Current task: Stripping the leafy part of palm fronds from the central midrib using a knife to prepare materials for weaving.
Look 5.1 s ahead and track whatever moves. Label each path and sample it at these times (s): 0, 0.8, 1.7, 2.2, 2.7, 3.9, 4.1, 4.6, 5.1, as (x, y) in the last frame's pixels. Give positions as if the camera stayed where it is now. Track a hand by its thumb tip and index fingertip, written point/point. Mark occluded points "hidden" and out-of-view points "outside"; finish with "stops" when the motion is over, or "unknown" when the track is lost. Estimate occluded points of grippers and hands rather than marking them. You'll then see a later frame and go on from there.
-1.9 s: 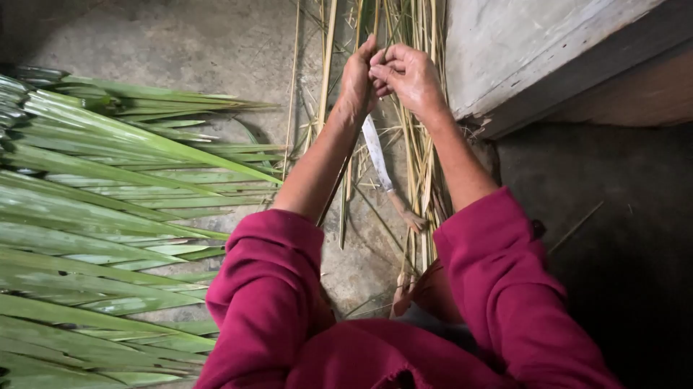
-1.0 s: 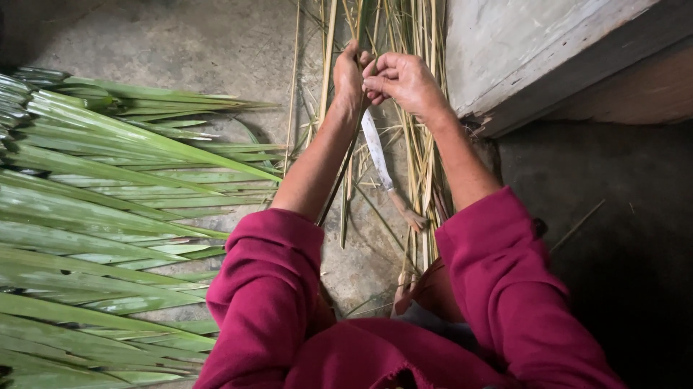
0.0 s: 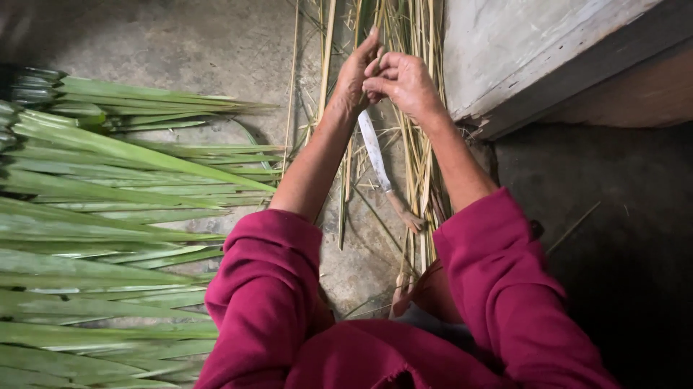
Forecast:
left hand: (373, 31)/(378, 59) (363, 37)/(376, 60) (354, 42)/(366, 63) (350, 44)/(362, 63) (351, 42)/(363, 62) (372, 41)/(384, 52) (371, 41)/(378, 66) (375, 43)/(388, 63) (365, 39)/(379, 53)
right hand: (368, 82)/(369, 75) (380, 70)/(379, 64) (373, 84)/(379, 80) (374, 89)/(378, 79) (367, 106)/(372, 99) (384, 75)/(391, 70) (386, 75)/(395, 73) (378, 75)/(377, 64) (376, 71)/(379, 68)

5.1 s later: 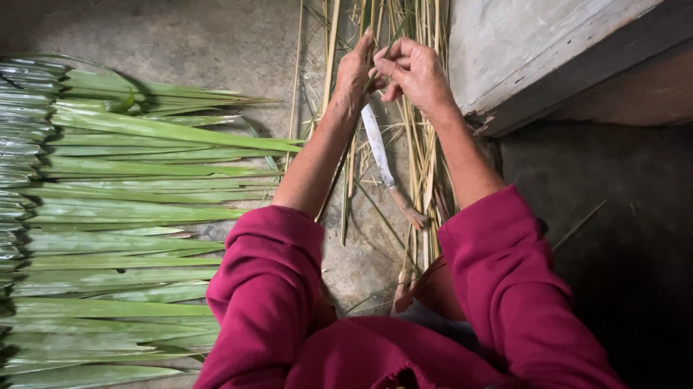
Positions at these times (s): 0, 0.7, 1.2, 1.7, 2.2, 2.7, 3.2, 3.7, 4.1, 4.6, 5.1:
thin green palm midrib strips: (370, 73) (366, 71) (367, 72) (373, 71) (372, 72) (369, 73) (368, 78) (368, 75) (366, 62) (366, 48) (365, 51)
left hand: (366, 32)/(380, 47) (359, 34)/(372, 52) (368, 26)/(378, 34) (374, 34)/(387, 42) (364, 31)/(374, 54) (362, 29)/(373, 50) (368, 30)/(388, 49) (367, 41)/(379, 46) (355, 22)/(363, 49) (346, 17)/(359, 41) (346, 19)/(358, 41)
right hand: (377, 65)/(380, 62) (368, 81)/(377, 77) (364, 86)/(368, 78) (379, 67)/(384, 63) (378, 65)/(384, 61) (373, 68)/(377, 66) (372, 75)/(372, 69) (374, 67)/(372, 65) (369, 56)/(367, 51) (374, 36)/(373, 37) (372, 46)/(369, 49)

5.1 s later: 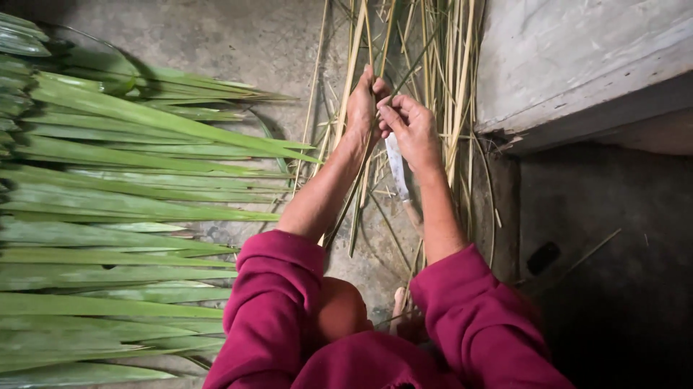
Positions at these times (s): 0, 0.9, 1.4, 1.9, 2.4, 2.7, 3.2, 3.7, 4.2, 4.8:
left hand: (363, 68)/(372, 92) (375, 79)/(387, 92) (371, 73)/(377, 97) (384, 71)/(387, 95) (373, 76)/(390, 85) (369, 72)/(379, 84) (374, 76)/(382, 89) (372, 77)/(381, 90) (369, 78)/(374, 92) (369, 76)/(375, 91)
right hand: (382, 109)/(379, 110) (383, 97)/(381, 97) (386, 103)/(384, 102) (382, 98)/(384, 94) (378, 104)/(380, 102) (375, 108)/(380, 101) (377, 91)/(384, 91) (377, 96)/(383, 98) (380, 102)/(386, 103) (371, 114)/(378, 102)

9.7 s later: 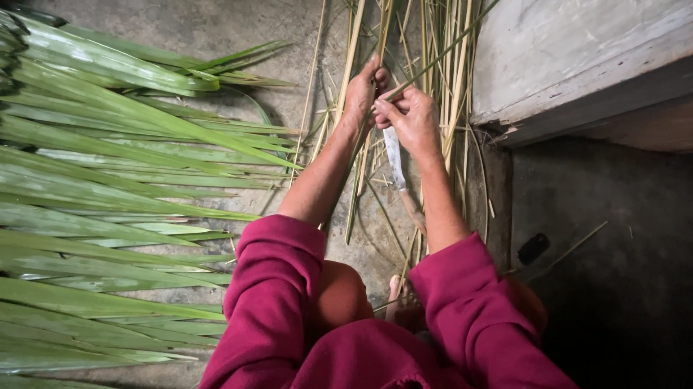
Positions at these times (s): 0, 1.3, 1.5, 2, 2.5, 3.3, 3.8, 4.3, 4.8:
right hand: (378, 106)/(384, 101) (379, 89)/(384, 89) (380, 91)/(388, 92) (381, 94)/(388, 94) (384, 96)/(391, 97) (382, 96)/(386, 100) (373, 107)/(377, 104) (382, 90)/(389, 90) (385, 93)/(391, 91)

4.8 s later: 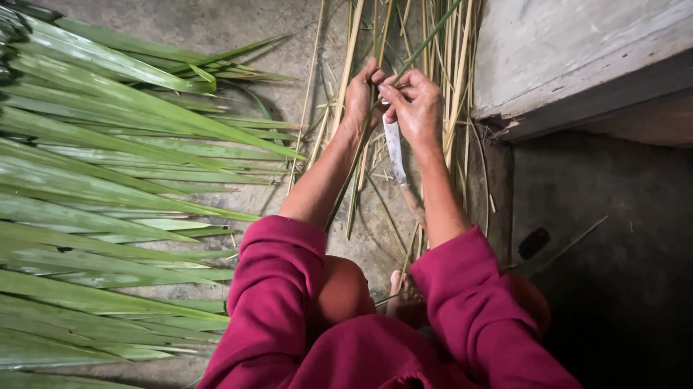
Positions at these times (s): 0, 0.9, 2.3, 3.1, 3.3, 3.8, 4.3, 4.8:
left hand: (368, 59)/(370, 80) (366, 60)/(369, 80) (372, 69)/(378, 82) (369, 66)/(373, 80) (370, 60)/(374, 74) (374, 67)/(383, 81) (369, 68)/(375, 85) (374, 65)/(386, 75)

